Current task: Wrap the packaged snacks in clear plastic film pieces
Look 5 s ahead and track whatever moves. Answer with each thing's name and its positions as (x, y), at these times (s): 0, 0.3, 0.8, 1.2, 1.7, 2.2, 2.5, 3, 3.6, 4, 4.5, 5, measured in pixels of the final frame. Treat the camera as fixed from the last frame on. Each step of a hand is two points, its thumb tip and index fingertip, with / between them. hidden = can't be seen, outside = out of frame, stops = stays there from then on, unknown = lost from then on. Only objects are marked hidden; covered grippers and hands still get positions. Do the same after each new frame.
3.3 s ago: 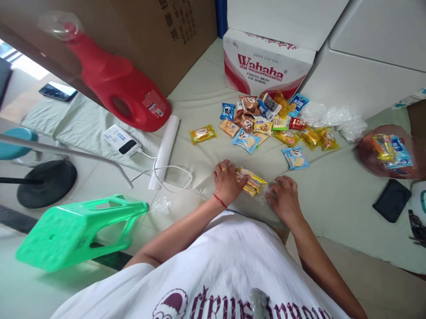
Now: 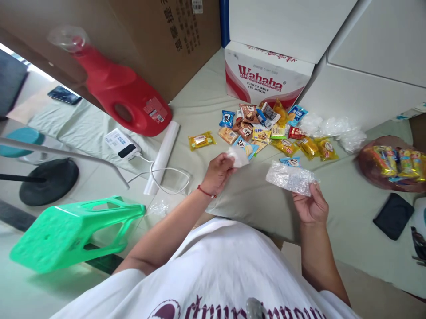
clear plastic film piece: (290, 178) (301, 181) (285, 183) (274, 188) (265, 191) (262, 189) (262, 189) (243, 185) (248, 185) (251, 182) (253, 187) (244, 187)
small folded plastic film piece: (238, 157) (288, 136) hidden hidden hidden hidden hidden hidden hidden hidden hidden hidden
left hand: (241, 155)/(233, 159) (292, 142)/(282, 146) (271, 179)/(263, 182) (274, 185)/(266, 188) (266, 181)/(261, 188) (264, 184)/(260, 189) (264, 188)/(262, 189) (232, 167)/(230, 172) (229, 163)/(227, 171) (226, 161)/(225, 168) (228, 171)/(227, 175) (212, 170)/(205, 164)
right hand: (311, 183)/(311, 180) (314, 193)/(317, 197) (283, 198)/(283, 198) (270, 205)/(269, 206) (265, 204)/(264, 206) (263, 204)/(259, 207) (266, 198)/(262, 192) (278, 190)/(279, 194) (270, 189)/(272, 190) (284, 206)/(284, 206) (275, 180)/(273, 182) (273, 175)/(279, 178)

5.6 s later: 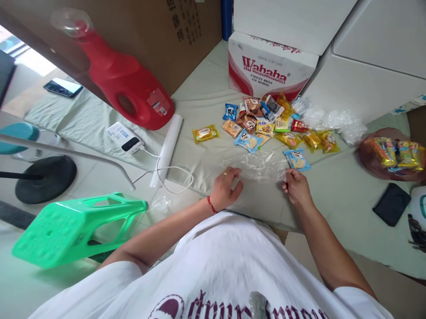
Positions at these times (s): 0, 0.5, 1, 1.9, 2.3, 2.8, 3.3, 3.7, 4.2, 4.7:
clear plastic film piece: (262, 168) (266, 172) (265, 173) (260, 170) (261, 188) (257, 191) (259, 187) (256, 189) (252, 187) (252, 185)
green-edged cracker packet: (283, 125) (283, 125) (283, 125) (283, 125) (283, 125) (283, 125) (283, 125) (285, 126) (288, 129) (279, 110)
left hand: (243, 180)/(244, 167) (256, 168)/(250, 154) (244, 156)/(241, 169) (233, 147)/(239, 161) (234, 154)/(237, 166) (231, 160)/(233, 168) (246, 180)/(251, 175) (242, 174)/(245, 163) (241, 170)/(245, 161) (240, 169)/(244, 161)
right hand: (281, 170)/(284, 174) (278, 165)/(282, 169) (275, 182)/(279, 156) (268, 193)/(264, 186) (283, 226)/(278, 218) (259, 158)/(256, 160) (240, 147)/(240, 149) (267, 143)/(255, 135) (276, 127)/(282, 127) (273, 122)/(289, 111)

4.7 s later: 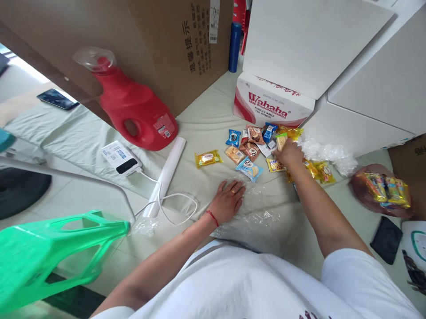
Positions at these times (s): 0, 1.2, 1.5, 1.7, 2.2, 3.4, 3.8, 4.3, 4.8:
clear plastic film piece: (254, 215) (253, 226) (252, 226) (251, 226) (249, 225) (242, 214) (244, 199) (247, 199) (227, 206)
green-edged cracker packet: (282, 142) (251, 229) (251, 229) (251, 229) (251, 229) (251, 229) (251, 229) (251, 216) (240, 217)
green-edged cracker packet: (283, 142) (282, 207) (259, 209) (260, 208) (256, 207) (245, 202) (245, 202) (251, 204) (240, 202)
left hand: (243, 198)/(247, 189) (239, 201)/(246, 190) (239, 201)/(245, 191) (239, 201)/(245, 190) (237, 200)/(243, 188) (210, 218)/(214, 218) (218, 179)/(215, 172) (241, 204)/(246, 200) (207, 175)/(210, 175)
right hand: (275, 150)/(289, 141) (278, 207)/(274, 200) (261, 210)/(259, 200) (263, 215)/(264, 201) (257, 220)/(258, 203) (269, 238)/(265, 240) (279, 199)/(276, 196) (255, 185)/(249, 185) (249, 220)/(235, 211)

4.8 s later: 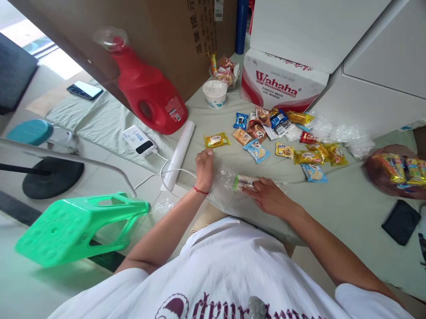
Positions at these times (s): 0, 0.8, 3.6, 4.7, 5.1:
clear plastic film piece: (234, 184) (260, 186) hidden hidden hidden
green-edged cracker packet: (246, 185) (262, 190) hidden hidden hidden
green-edged cracker packet: (246, 182) (257, 184) hidden hidden hidden
clear plastic bowl: (225, 74) (225, 74) (225, 70) (294, 107) (350, 152)
bunch of assorted snack packets: (224, 70) (224, 70) (222, 67) (283, 117) (288, 122)
left hand: (214, 155)/(218, 155) (248, 181)/(245, 171) (232, 81)/(232, 76) (272, 109)/(268, 107) (316, 146)/(305, 146)
right hand: (255, 197)/(242, 189) (275, 189)/(276, 180) (320, 196)/(317, 194) (315, 203)/(308, 200) (351, 194)/(335, 184)

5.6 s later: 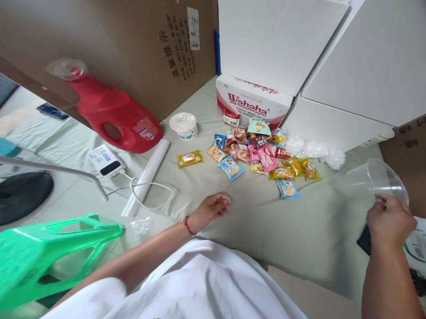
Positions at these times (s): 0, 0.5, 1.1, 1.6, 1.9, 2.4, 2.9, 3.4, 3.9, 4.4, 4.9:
clear plastic bowl: (377, 184) (374, 182) (364, 182) stops
clear plastic film piece: hidden hidden (304, 154) (248, 198) (247, 195) (249, 196) (248, 197) (247, 191) (235, 194) (224, 194) (228, 197)
left hand: (232, 201)/(230, 204) (197, 206)/(195, 204) (202, 213)/(201, 213) (236, 192)/(237, 193) (235, 190)/(230, 196) (247, 197)/(241, 198) (251, 201)/(243, 199) (221, 183)/(216, 184) (202, 192)/(197, 191) (198, 191)/(199, 195) (205, 188)/(203, 194)
right hand: (379, 203)/(377, 194) (358, 181)/(363, 177) (308, 160)/(313, 166) (265, 207)/(268, 210) (267, 197)/(266, 201) (251, 199)/(253, 197) (251, 206)/(250, 205) (282, 194)/(285, 197) (264, 193)/(264, 191) (210, 179)/(207, 181) (209, 206)/(218, 195)

